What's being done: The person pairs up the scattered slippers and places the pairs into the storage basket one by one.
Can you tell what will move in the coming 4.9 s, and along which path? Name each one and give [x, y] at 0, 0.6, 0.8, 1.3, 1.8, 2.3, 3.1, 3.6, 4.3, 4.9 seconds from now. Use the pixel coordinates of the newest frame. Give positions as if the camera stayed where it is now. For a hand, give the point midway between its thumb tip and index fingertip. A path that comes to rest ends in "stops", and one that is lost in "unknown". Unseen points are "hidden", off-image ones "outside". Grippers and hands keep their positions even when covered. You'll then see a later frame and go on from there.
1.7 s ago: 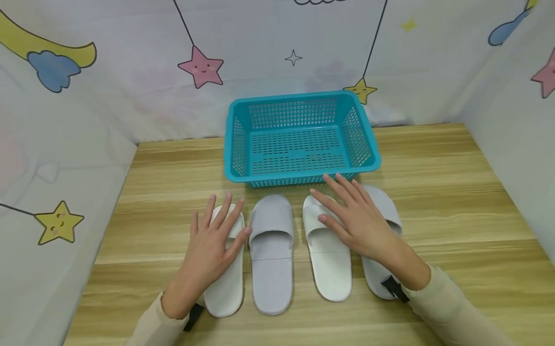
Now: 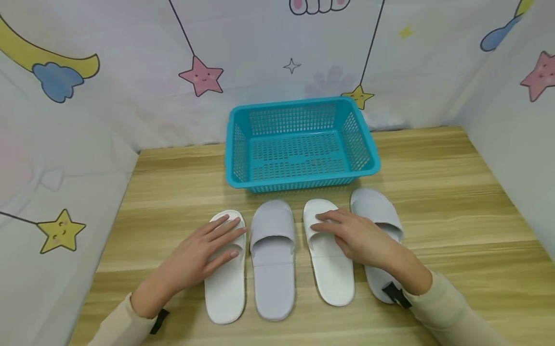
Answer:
white slipper: [225, 266] [225, 266] [223, 264] [223, 261] [223, 260] [221, 260] stops
left hand: [237, 239] [235, 242] [231, 238] [226, 235] [223, 252] [212, 254] [204, 241] [207, 240] [201, 242] [198, 247]

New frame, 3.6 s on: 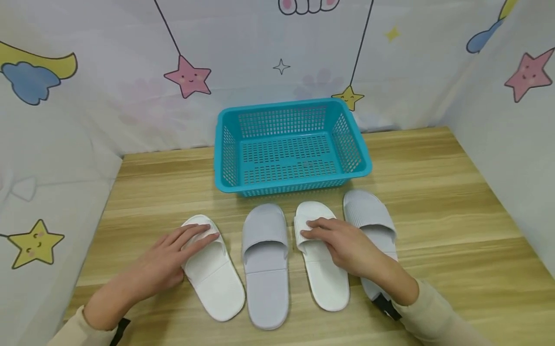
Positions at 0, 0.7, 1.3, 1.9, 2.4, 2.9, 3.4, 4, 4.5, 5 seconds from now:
white slipper: [212, 268] [209, 268] [208, 266] [218, 263] [231, 253] [243, 246] [244, 242] stops
left hand: [196, 248] [190, 249] [186, 256] [196, 257] [208, 250] [218, 244] [221, 240] stops
right hand: [309, 234] [307, 236] [307, 235] [307, 234] [310, 233] [310, 233] [322, 232] [321, 235] stops

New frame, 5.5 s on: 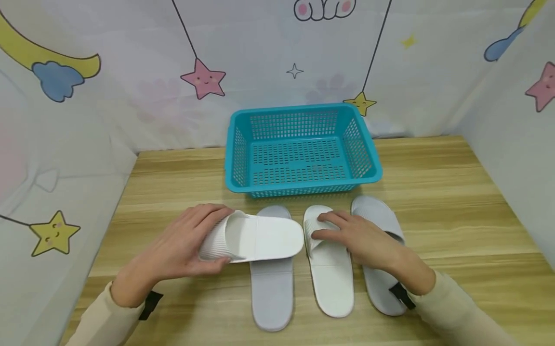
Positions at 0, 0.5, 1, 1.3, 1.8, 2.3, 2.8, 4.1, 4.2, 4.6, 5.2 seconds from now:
white slipper: [248, 238] [248, 236] [248, 235] [248, 236] [247, 237] [249, 236] [249, 231] [249, 226] [250, 227] [248, 229] [248, 234]
white slipper: [330, 260] [331, 261] [327, 263] [328, 262] [328, 263] [328, 263] [327, 263] [323, 257] [321, 251] [319, 237] [316, 227]
left hand: [228, 235] [229, 232] [227, 231] [228, 231] [226, 233] [229, 232] [228, 228] [229, 223] [228, 223] [230, 226] [234, 231]
right hand: [329, 236] [331, 237] [327, 245] [327, 243] [326, 241] [325, 238] [328, 241] [329, 233] [329, 233] [331, 231] [327, 221]

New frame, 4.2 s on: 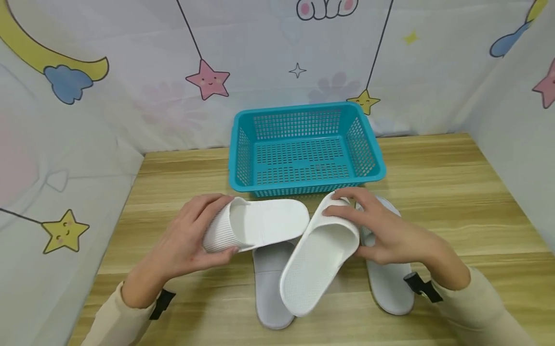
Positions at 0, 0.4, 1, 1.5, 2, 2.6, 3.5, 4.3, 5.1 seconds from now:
white slipper: [252, 225] [250, 228] [251, 232] [261, 235] [273, 232] [284, 239] [294, 240] stops
white slipper: [323, 250] [321, 235] [318, 226] [317, 228] [313, 228] [308, 234] stops
left hand: [231, 221] [233, 224] [237, 229] [245, 232] [257, 231] [272, 238] [283, 239] stops
right hand: [332, 232] [333, 229] [329, 219] [326, 219] [323, 222] [314, 228] [311, 237] [311, 233] [310, 232]

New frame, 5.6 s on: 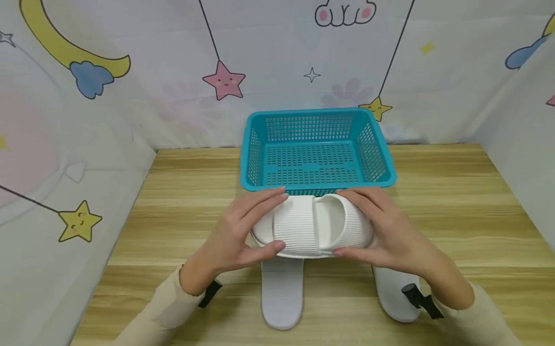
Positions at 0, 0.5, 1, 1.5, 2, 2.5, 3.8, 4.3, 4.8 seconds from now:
white slipper: [312, 228] [331, 213] [336, 199] [336, 173] [332, 162] [318, 156] [304, 138] [300, 139] [297, 142]
white slipper: [323, 223] [341, 209] [346, 197] [344, 169] [341, 158] [326, 152] [312, 135] [307, 136] [304, 139]
left hand: [282, 219] [265, 206] [267, 203] stops
right hand: [330, 222] [351, 210] [358, 198] [356, 174] [352, 162] [337, 155] [318, 136] [311, 137] [307, 138]

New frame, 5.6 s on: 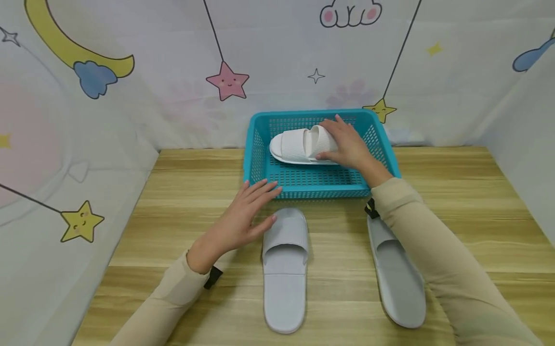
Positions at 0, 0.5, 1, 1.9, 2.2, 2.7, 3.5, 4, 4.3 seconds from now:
right hand: [313, 142] [314, 143] [318, 145] [321, 147] [322, 148] [321, 148] [320, 146] [333, 146] [345, 162]

